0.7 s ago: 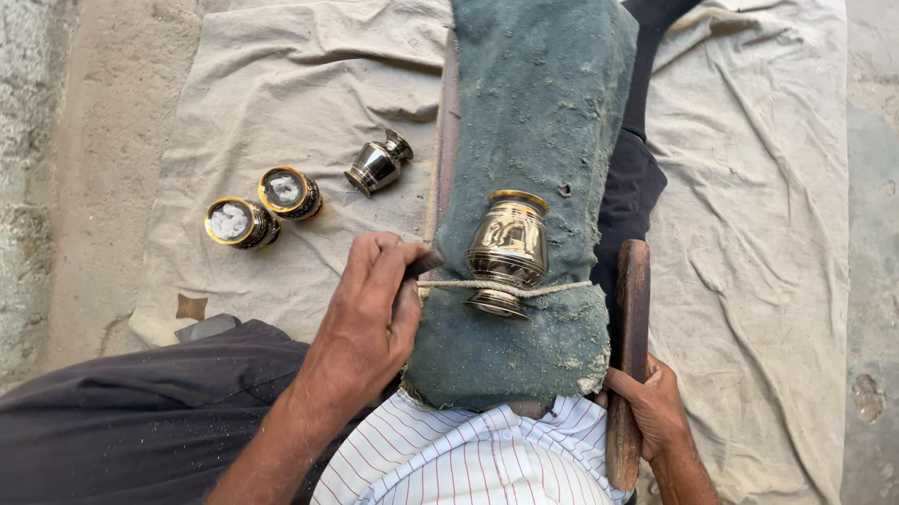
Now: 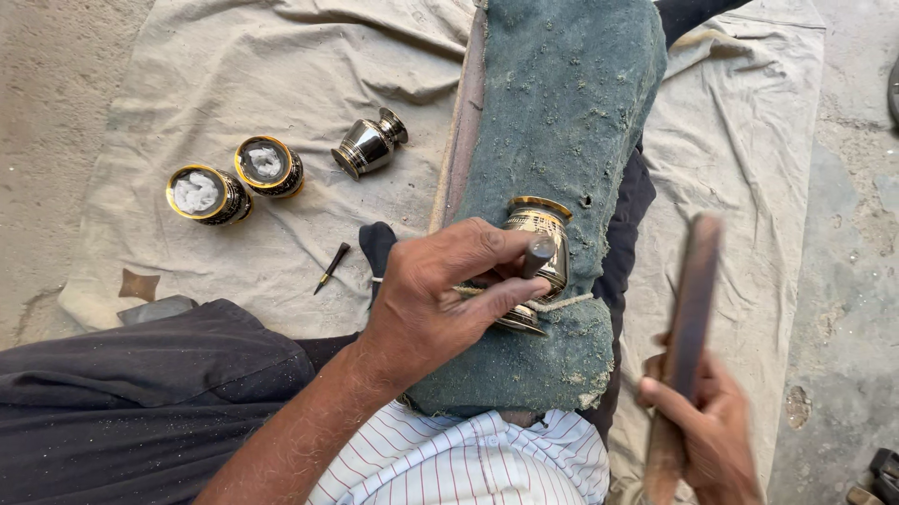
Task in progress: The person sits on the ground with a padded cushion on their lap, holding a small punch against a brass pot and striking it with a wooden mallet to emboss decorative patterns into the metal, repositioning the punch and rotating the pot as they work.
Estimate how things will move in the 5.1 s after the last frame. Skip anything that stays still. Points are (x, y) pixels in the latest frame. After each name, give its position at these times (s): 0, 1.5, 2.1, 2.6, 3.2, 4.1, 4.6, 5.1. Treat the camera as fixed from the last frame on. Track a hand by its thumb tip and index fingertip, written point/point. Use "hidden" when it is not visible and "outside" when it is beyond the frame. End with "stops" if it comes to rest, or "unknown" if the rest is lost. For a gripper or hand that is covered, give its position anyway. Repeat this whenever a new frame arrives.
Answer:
wooden mallet: (684, 358) (870, 304) outside (768, 301) (893, 253) (738, 235) (733, 223) (823, 216)
metal punch: (535, 257) (575, 273) (541, 242) (534, 258) (551, 257) (523, 234) (522, 242) (524, 260)
left hand: (539, 289)/(538, 242) (556, 293)/(580, 250) (547, 276)/(545, 217) (543, 278)/(543, 238) (544, 285)/(551, 240) (529, 269)/(526, 209) (530, 274)/(525, 221) (539, 284)/(537, 240)
right hand: (641, 385)/(658, 351) (828, 370)/(845, 309) (811, 346)/(838, 333) (843, 324)/(857, 268) (834, 336)/(862, 273) (851, 308)/(863, 227) (848, 310)/(847, 227) (837, 323)/(846, 268)

